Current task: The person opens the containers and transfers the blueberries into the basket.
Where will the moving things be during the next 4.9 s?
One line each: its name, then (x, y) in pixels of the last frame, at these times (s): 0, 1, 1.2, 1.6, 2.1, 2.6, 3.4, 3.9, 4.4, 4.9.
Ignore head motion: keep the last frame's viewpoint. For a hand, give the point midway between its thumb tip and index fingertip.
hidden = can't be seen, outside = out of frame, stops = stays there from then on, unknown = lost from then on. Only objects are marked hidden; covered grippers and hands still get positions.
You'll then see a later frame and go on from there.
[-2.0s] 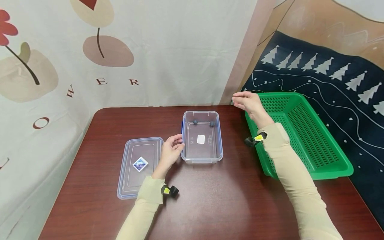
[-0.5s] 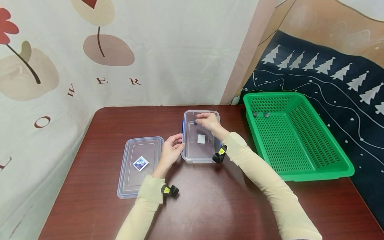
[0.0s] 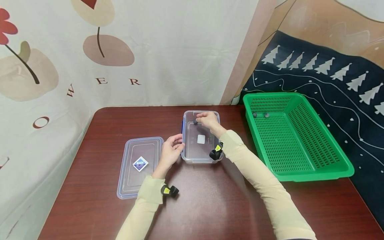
blueberry: (196, 123) (191, 121) (189, 123) (189, 125) (188, 126) (195, 115) (229, 100) (261, 102) (278, 115) (279, 120)
right hand: (191, 118) (186, 122) (185, 122) (184, 125) (183, 127) (188, 116) (224, 102) (255, 104) (273, 116) (275, 121)

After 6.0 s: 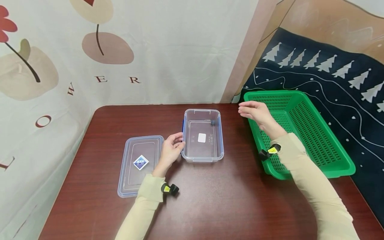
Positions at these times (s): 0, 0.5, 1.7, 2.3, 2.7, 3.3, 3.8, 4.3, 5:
blueberry: (213, 122) (213, 122) hidden hidden (204, 125) (199, 133) (198, 134) (199, 125) (235, 107)
right hand: (234, 106) (213, 113) (201, 121) (200, 120) (197, 126) (193, 132) (192, 134) (194, 125) (231, 106)

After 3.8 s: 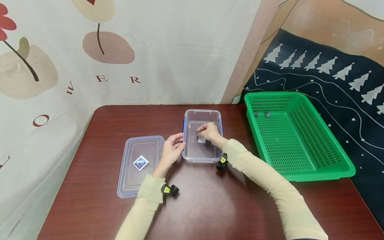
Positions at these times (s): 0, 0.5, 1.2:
blueberry: (198, 135) (200, 126) (236, 108)
right hand: (192, 134) (194, 125) (232, 107)

